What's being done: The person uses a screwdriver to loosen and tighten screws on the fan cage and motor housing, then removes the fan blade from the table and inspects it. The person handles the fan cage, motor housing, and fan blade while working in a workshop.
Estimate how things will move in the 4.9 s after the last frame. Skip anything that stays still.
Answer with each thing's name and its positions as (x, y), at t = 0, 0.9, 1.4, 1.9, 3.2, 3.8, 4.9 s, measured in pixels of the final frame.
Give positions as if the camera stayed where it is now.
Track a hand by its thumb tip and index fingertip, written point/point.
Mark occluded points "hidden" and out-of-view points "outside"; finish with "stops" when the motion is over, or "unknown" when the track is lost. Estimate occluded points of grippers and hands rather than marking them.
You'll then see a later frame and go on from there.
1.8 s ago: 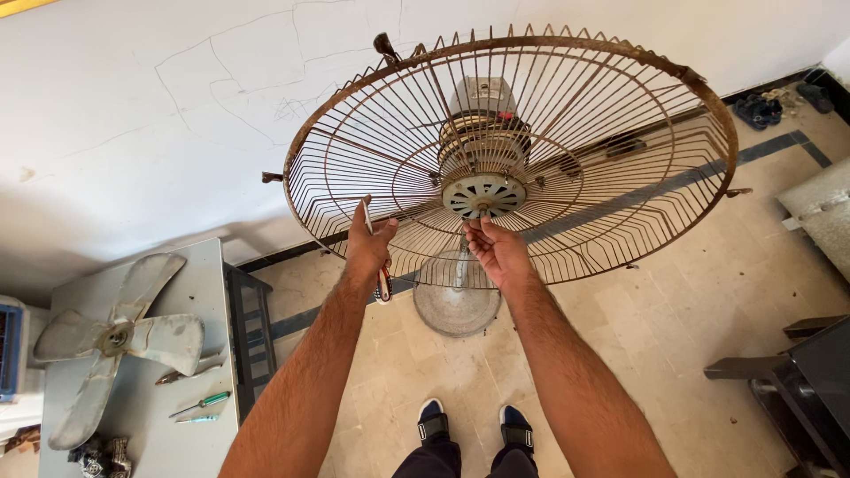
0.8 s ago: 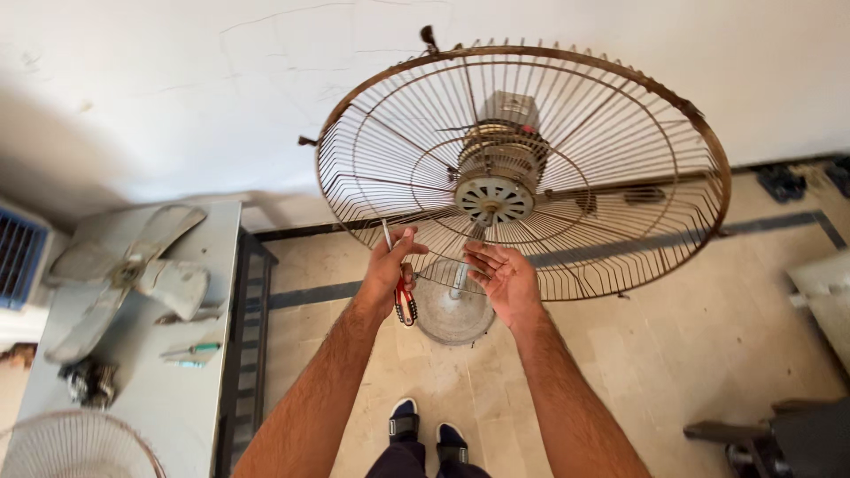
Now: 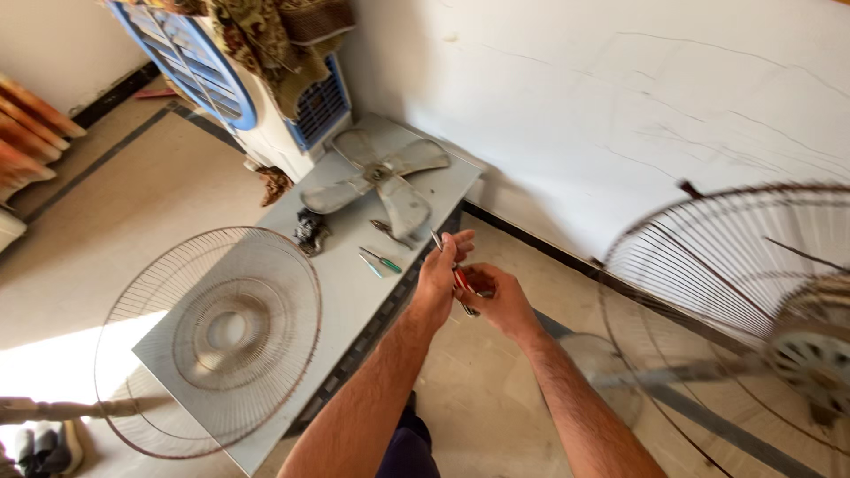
red-handled screwdriver: (460, 278) (451, 196) (459, 204) (456, 205) hidden (441, 179) (441, 179)
grey four-bladed metal fan blade: (376, 174) (376, 174) (376, 174) (383, 181) (361, 141) (355, 142) (372, 144)
small dark screw: hidden (429, 191) (429, 191) (429, 191) (421, 156) (385, 168) (394, 170)
left hand: (445, 235)/(469, 235) (380, 203)/(384, 208) (385, 226)/(381, 233) (397, 225)/(398, 229) (380, 175)/(379, 179) (376, 180)/(373, 182) (393, 176)/(374, 151)
right hand: (457, 292)/(458, 276) (446, 202)/(452, 195) (459, 208)/(461, 199) (457, 210)/(458, 196) (428, 161)/(428, 157) (392, 171)/(390, 169) (399, 173)/(398, 169)

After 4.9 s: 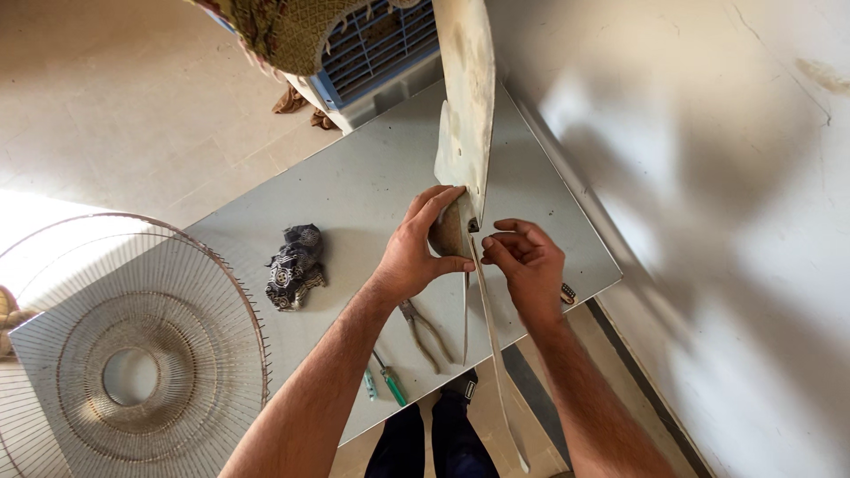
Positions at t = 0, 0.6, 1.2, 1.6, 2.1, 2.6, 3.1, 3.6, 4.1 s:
grey four-bladed metal fan blade: (465, 226) (472, 209) (470, 209) stops
small dark screw: (485, 242) (485, 234) (479, 229) stops

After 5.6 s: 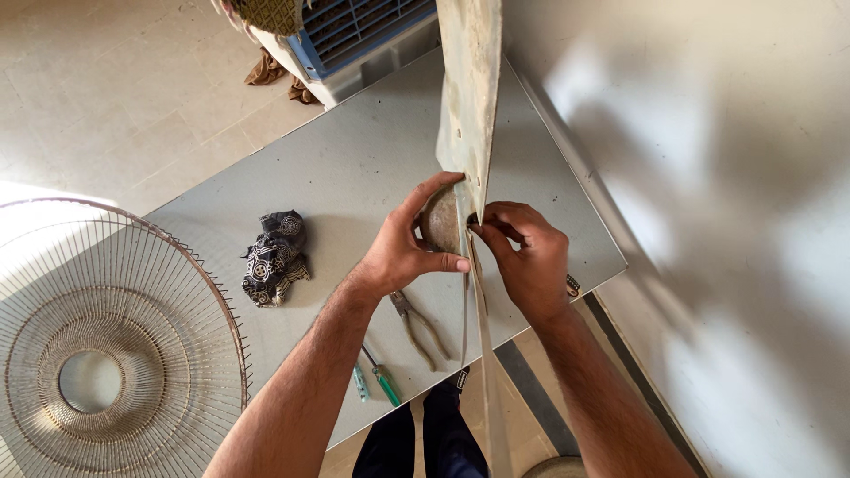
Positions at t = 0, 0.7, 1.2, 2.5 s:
grey four-bladed metal fan blade: (462, 222) (676, 398) hidden hidden
small dark screw: (473, 224) (723, 413) hidden hidden
left hand: (470, 266)/(459, 172) outside/(697, 242) unknown
right hand: (479, 224)/(481, 212) (759, 442)/(766, 402) unknown

